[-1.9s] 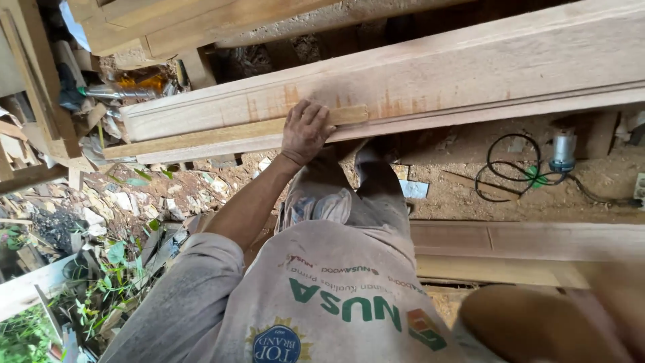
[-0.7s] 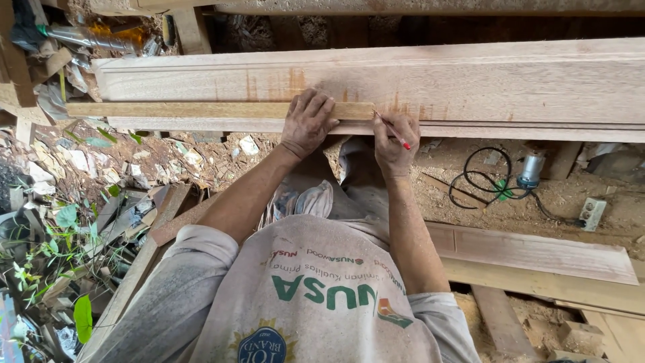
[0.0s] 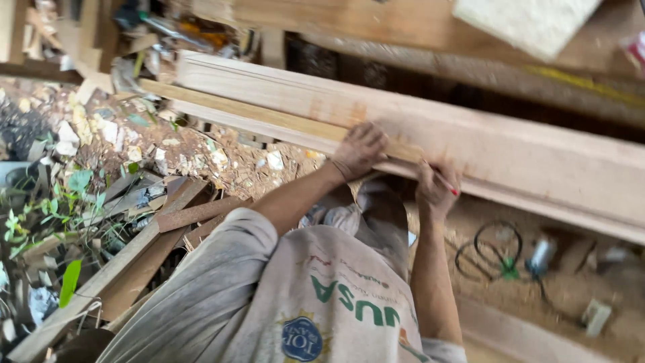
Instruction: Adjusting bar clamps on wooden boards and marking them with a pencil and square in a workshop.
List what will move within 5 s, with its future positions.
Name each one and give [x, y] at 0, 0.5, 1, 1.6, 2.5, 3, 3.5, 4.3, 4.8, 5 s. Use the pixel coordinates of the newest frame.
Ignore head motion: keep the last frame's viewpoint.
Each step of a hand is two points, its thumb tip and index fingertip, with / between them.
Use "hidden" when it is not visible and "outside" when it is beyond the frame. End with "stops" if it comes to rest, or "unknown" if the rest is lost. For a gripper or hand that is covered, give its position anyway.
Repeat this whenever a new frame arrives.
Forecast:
long thin wooden strip: [282, 119] [235, 118] [235, 95] outside outside stops
red pencil: [441, 178] [460, 194] [426, 201] [415, 212] [640, 134] hidden hidden [417, 183] [421, 171] [423, 169]
metal try square with black handle: hidden outside outside outside outside outside outside [404, 141] [410, 128] [410, 126]
left hand: [389, 158]/[385, 141] [360, 155]/[362, 133] [319, 112]/[325, 93] [324, 16]/[319, 7] [381, 109]/[381, 91] [378, 105]/[375, 94] [381, 100]/[378, 92] [368, 175]/[385, 135] [376, 178]/[416, 137] [378, 177]/[418, 135]
right hand: [422, 162]/[426, 164] [438, 190]/[436, 185] [411, 201]/[411, 200] [404, 214]/[403, 209] [614, 139]/[604, 147] unknown

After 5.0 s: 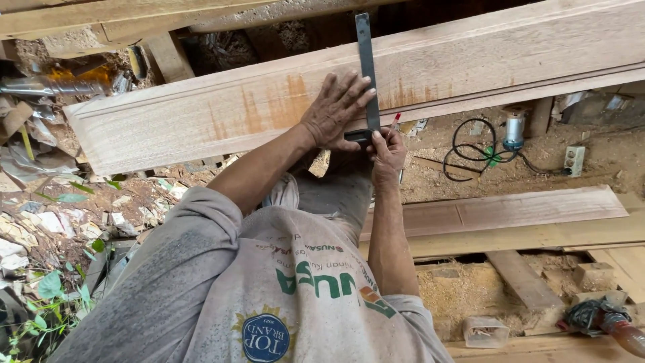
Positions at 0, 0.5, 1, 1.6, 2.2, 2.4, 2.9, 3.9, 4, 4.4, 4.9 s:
red pencil: [395, 122] [395, 122] [393, 122] [394, 124] [395, 123] [431, 128] [409, 124] [406, 123] [407, 123] [409, 119] [401, 85]
metal try square with black handle: [369, 91] [373, 87] [376, 87] [381, 85] [375, 86] [375, 86] [374, 85] [374, 85] [375, 85] [373, 85] [370, 82]
right hand: [376, 132]/[379, 130] [378, 132]/[379, 131] [378, 133]/[378, 133] [378, 134]/[379, 135] [381, 133]/[379, 136] [418, 127]/[409, 124] [398, 114]/[398, 112] [396, 111]/[393, 111] [397, 111]/[393, 110] [398, 109]/[395, 110] [392, 73]/[391, 70]

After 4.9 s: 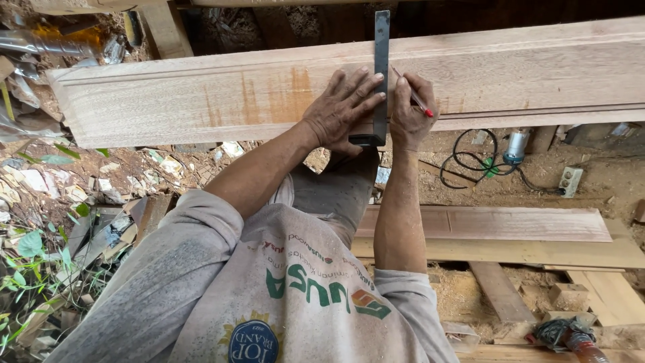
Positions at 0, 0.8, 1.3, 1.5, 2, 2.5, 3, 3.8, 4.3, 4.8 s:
red pencil: [413, 94] [411, 94] [409, 95] [409, 94] [409, 92] [413, 128] [510, 97] outside outside outside
metal try square with black handle: [381, 91] [382, 89] [382, 89] [382, 89] [381, 90] [392, 89] [385, 97] outside outside outside
left hand: [364, 156]/[384, 93] [363, 155]/[384, 93] [363, 155]/[384, 93] [363, 154]/[384, 93] [364, 156]/[385, 94] [362, 150]/[396, 92] [361, 155]/[386, 112] [403, 74]/[390, 39] [394, 73]/[377, 40] [392, 75]/[379, 39]
right hand: [405, 80]/[405, 76] [402, 81]/[401, 77] [403, 82]/[400, 79] [401, 81]/[399, 76] [401, 78]/[399, 76] [399, 123]/[397, 134] [382, 134]/[381, 131] outside outside outside

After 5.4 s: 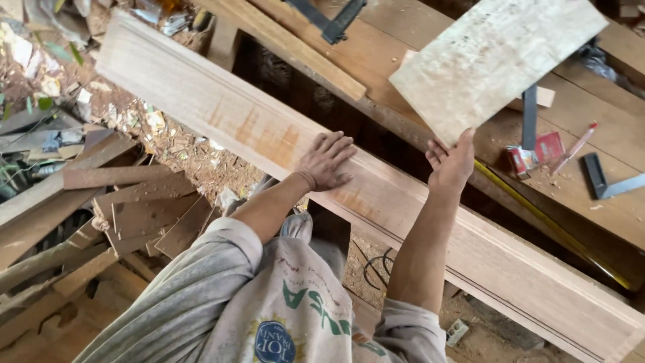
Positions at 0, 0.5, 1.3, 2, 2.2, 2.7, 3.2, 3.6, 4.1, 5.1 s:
rectangular plywood board: [496, 63] [465, 98] [325, 165] [320, 160] stops
left hand: [351, 179]/[355, 150] [354, 180]/[354, 154] [323, 129]/[320, 104] [313, 117]/[295, 114] [308, 106]/[297, 112] [304, 103]/[294, 113] [308, 108]/[292, 114] [309, 110]/[286, 111] stops
right hand: [474, 130]/[460, 134] [458, 163]/[446, 157] [318, 225]/[321, 219] [325, 220]/[332, 213] [324, 221]/[336, 213] [313, 225]/[323, 222] [322, 222]/[329, 216] stops

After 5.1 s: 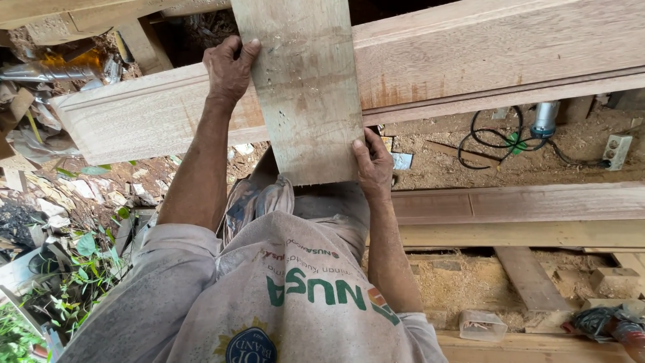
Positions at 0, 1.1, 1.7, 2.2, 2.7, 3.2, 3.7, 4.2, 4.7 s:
rectangular plywood board: [304, 83] [305, 84] [290, 83] [311, 90] [310, 89] [312, 85] [318, 85] stops
left hand: [258, 41]/[238, 62] [253, 33]/[249, 44] outside outside outside outside outside outside outside
right hand: [357, 144]/[362, 129] [353, 131]/[366, 119] [314, 96]/[317, 78] [329, 104]/[330, 96] [329, 93]/[330, 85] [335, 88]/[334, 78] outside unknown

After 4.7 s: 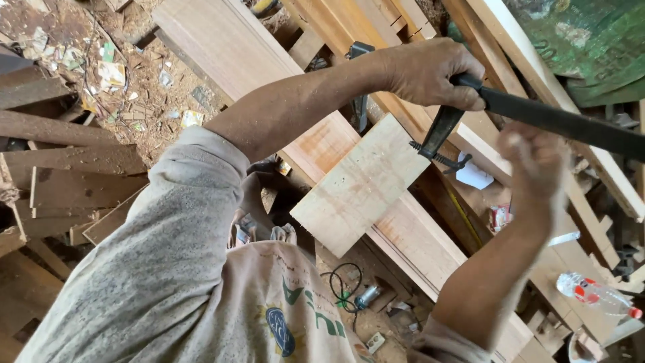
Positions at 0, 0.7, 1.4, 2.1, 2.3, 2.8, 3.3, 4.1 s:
large black bar clamp: [474, 93] [476, 107] [475, 109] [472, 107] [469, 107] [436, 102] [431, 99] [413, 111]
left hand: [481, 108]/[460, 106] [487, 127]/[469, 113] [488, 129]/[464, 118] [481, 125]/[459, 113] [479, 124]/[457, 113] [448, 123]/[416, 101] [404, 101]/[400, 60] [390, 114]/[385, 95]
right hand: [501, 138]/[503, 136] [457, 165]/[438, 162] [446, 169]/[440, 161] [456, 176]/[458, 157] [452, 170]/[443, 164] [589, 189]/[542, 157] [473, 103]/[460, 94] [435, 75]/[426, 85]

